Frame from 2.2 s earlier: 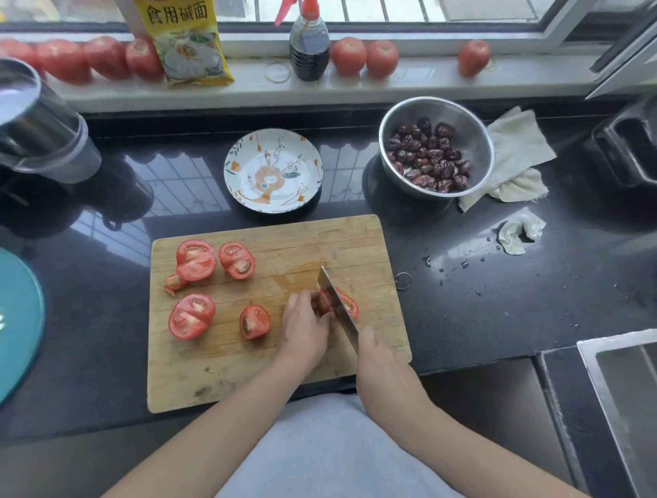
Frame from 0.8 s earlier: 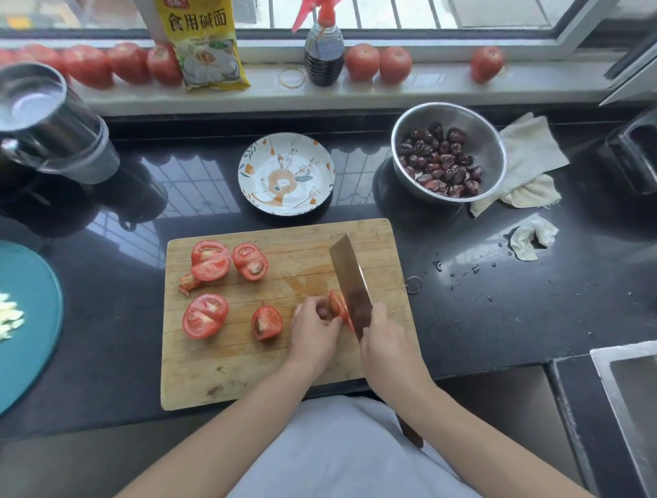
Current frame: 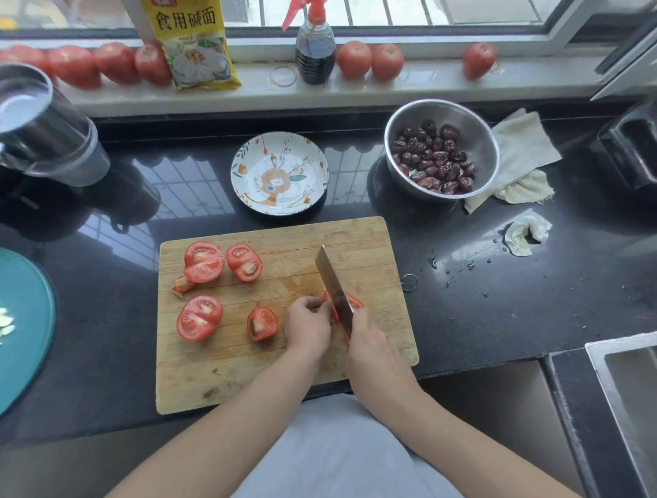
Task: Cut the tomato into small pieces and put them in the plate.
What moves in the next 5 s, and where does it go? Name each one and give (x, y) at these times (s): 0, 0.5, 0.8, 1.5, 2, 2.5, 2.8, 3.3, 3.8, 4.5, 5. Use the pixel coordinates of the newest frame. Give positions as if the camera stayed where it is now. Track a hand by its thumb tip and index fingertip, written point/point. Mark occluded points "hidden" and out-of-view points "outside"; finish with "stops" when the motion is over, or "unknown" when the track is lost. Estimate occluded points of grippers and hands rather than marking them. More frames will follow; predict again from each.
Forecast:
cleaver with wooden handle: (337, 295) (331, 290) (332, 296) (329, 288) (339, 283) (386, 286) (404, 322) (362, 321) (330, 198) (333, 172) (353, 271)
tomato piece: (341, 306) (343, 305) (349, 307) (348, 304) (346, 305) (344, 306) (343, 306) (350, 295) hidden hidden (281, 176)
left hand: (325, 300)/(327, 301) (321, 298)/(325, 302) (321, 297)/(325, 303) (320, 294)/(320, 301) (322, 295)/(322, 304) (313, 302)/(322, 297) (311, 310)/(313, 286) (347, 303)/(340, 280) (317, 177)/(316, 172) (287, 161)/(293, 177) (275, 359)/(257, 301)
right hand: (365, 338)/(353, 322) (362, 334)/(349, 315) (359, 342)/(351, 315) (349, 333)/(347, 304) (356, 321)/(350, 307) (398, 310)/(398, 312) (416, 341)/(410, 334) (355, 348)/(352, 349) (326, 228)/(316, 223) (346, 191)/(344, 188) (374, 292)/(363, 284)

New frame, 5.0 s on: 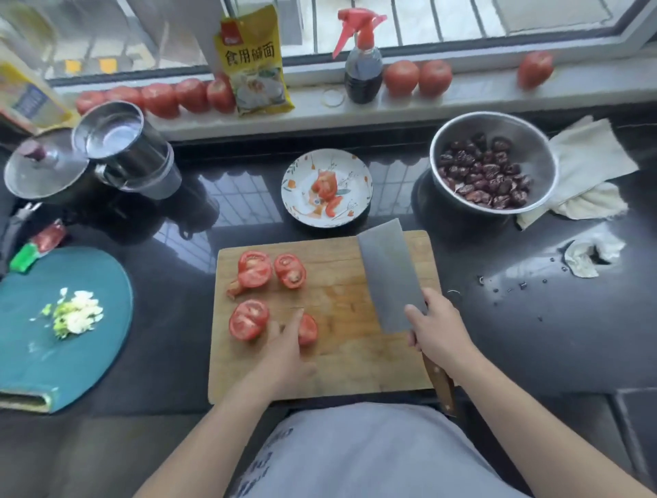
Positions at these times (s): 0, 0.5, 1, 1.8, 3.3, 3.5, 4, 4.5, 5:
cleaver with wooden handle: (393, 284) (435, 298) (404, 308) (410, 316) (396, 311) (406, 323) (380, 289) (396, 309) (399, 322)
tomato quarter: (306, 330) (361, 308) (379, 311) (386, 322) stops
left hand: (314, 364)/(299, 308) (365, 321)/(357, 290) (385, 318)/(376, 297) (383, 319)/(374, 313) (391, 315)/(378, 319) stops
right hand: (413, 307)/(403, 298) (457, 328)/(461, 338) (432, 369)/(430, 361) (444, 385)/(442, 366) (459, 398)/(436, 363) (473, 406)/(448, 375) (409, 332)/(405, 329) (433, 361)/(425, 343) (457, 390)/(439, 379)

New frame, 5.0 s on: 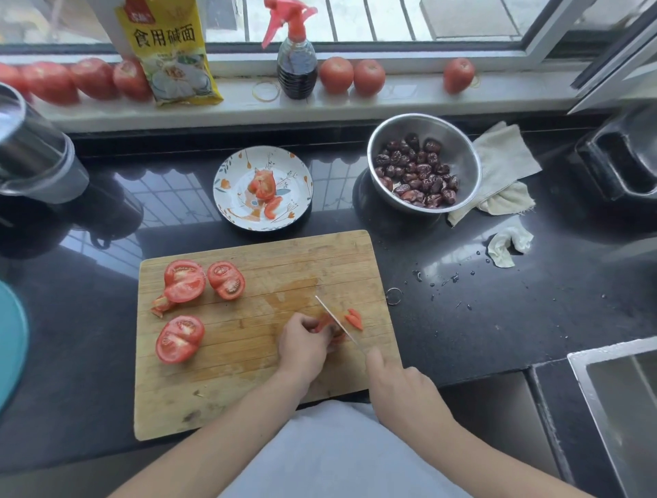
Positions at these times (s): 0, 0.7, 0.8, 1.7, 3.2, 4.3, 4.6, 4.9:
cleaver with wooden handle: (343, 328) (346, 328) (339, 315) (339, 325) (334, 323) (334, 303) (342, 314) (331, 315)
right hand: (400, 389)/(383, 382) (383, 367)/(368, 350) (373, 357)/(360, 340) (398, 395)/(376, 374) (379, 365)/(364, 358) (355, 333)/(353, 318) (366, 351)/(361, 339) (366, 353)/(355, 347)

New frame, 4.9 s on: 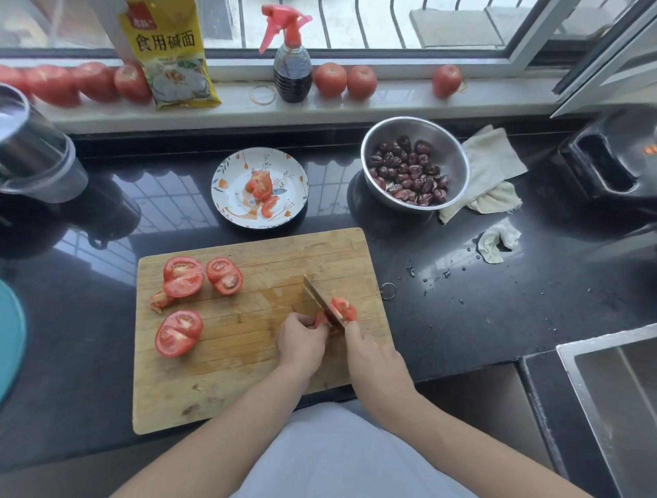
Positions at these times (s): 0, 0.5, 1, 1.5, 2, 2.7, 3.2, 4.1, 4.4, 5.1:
cleaver with wooden handle: (327, 307) (332, 292) (337, 283) (328, 316) (328, 326) (310, 292) (335, 313) (335, 306) (343, 313) (319, 316)
left hand: (328, 313)/(317, 320) (330, 315)/(321, 316) (327, 326)/(325, 320) (323, 317)/(315, 320) (328, 318)/(317, 318) (321, 313)/(316, 319) (326, 313)/(320, 314) (331, 316)/(325, 318) stops
right hand: (362, 344)/(351, 337) (353, 326)/(349, 307) (348, 308)/(354, 303) (369, 376)/(354, 359) (382, 387)/(368, 373) (337, 331)/(331, 320) (364, 355)/(350, 325) (359, 340)/(353, 326) (370, 348)/(366, 347) (363, 388)/(349, 369)

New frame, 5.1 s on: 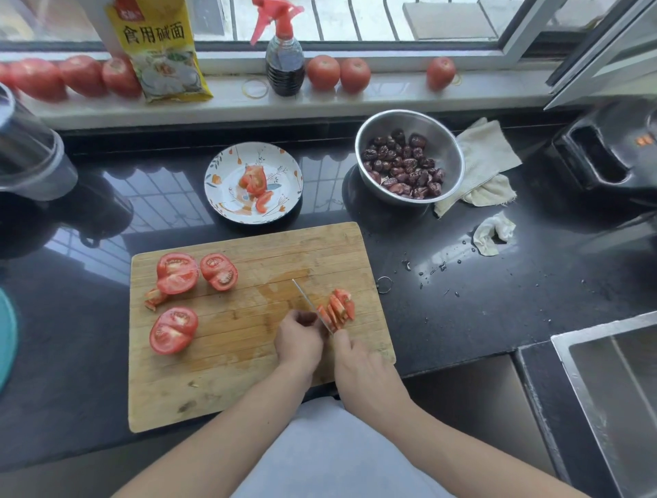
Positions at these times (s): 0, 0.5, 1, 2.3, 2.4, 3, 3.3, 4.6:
cleaver with wooden handle: (315, 310) (308, 301) (319, 281) (320, 314) (314, 295) (390, 305) (369, 318) (287, 205)
tomato quarter: (336, 310) (338, 306) hidden (338, 308) (343, 303) (337, 312) (337, 307) (267, 160)
left hand: (327, 314)/(320, 317) (324, 309)/(321, 315) (318, 310)/(316, 318) (314, 316)/(315, 321) (316, 317)/(316, 323) (310, 317)/(318, 317) (316, 309)/(322, 302) (265, 160)/(267, 166)
right hand: (359, 381)/(345, 363) (335, 335)/(327, 316) (333, 313)/(336, 306) (358, 367)/(344, 349) (340, 338)/(333, 321) (403, 317)/(396, 316) (382, 331)/(377, 329) (297, 211)/(289, 210)

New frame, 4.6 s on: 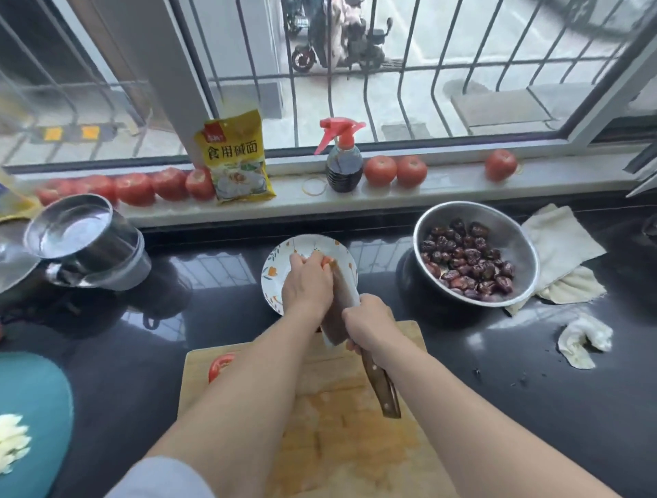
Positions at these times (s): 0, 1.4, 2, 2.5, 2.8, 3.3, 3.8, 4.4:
cleaver with wooden handle: (344, 310) (434, 440) (383, 467) (371, 453) (368, 443) (432, 439) (420, 465) (406, 439)
tomato quarter: (325, 261) (330, 290) stops
small tomato half: hidden (367, 445) (364, 455) (367, 449) (384, 446) (381, 449) (377, 439) (379, 433)
tomato quarter with pale core: hidden hidden hidden hidden (349, 451) (305, 444) stops
left hand: (323, 259)/(323, 262) (376, 460)/(354, 419) (376, 455)/(357, 444) (369, 456)/(356, 446) (364, 456)/(349, 443) (378, 475)/(350, 418) (376, 461)/(368, 407) (382, 437)/(371, 419)
right hand: (355, 318)/(346, 315) (462, 480)/(473, 496) outside outside outside/(400, 476) (453, 483)/outside outside outside/(438, 491)

